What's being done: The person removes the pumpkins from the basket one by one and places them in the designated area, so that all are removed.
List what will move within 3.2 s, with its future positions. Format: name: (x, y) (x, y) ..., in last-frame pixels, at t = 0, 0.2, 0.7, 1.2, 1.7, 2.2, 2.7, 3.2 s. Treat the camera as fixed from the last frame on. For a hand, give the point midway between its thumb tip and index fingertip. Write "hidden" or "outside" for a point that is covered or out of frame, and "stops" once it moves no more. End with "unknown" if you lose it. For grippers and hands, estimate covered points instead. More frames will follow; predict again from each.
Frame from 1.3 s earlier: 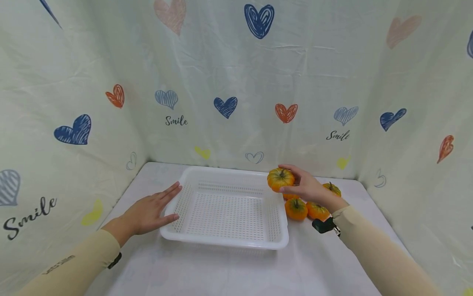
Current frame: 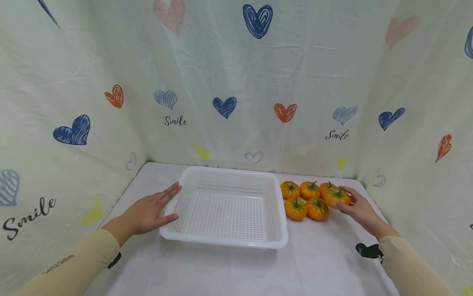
small orange pumpkin: (337, 197) (339, 201) (340, 205) (342, 209) stops
right hand: (335, 197) (337, 199) (340, 203) (343, 206) (340, 208) stops

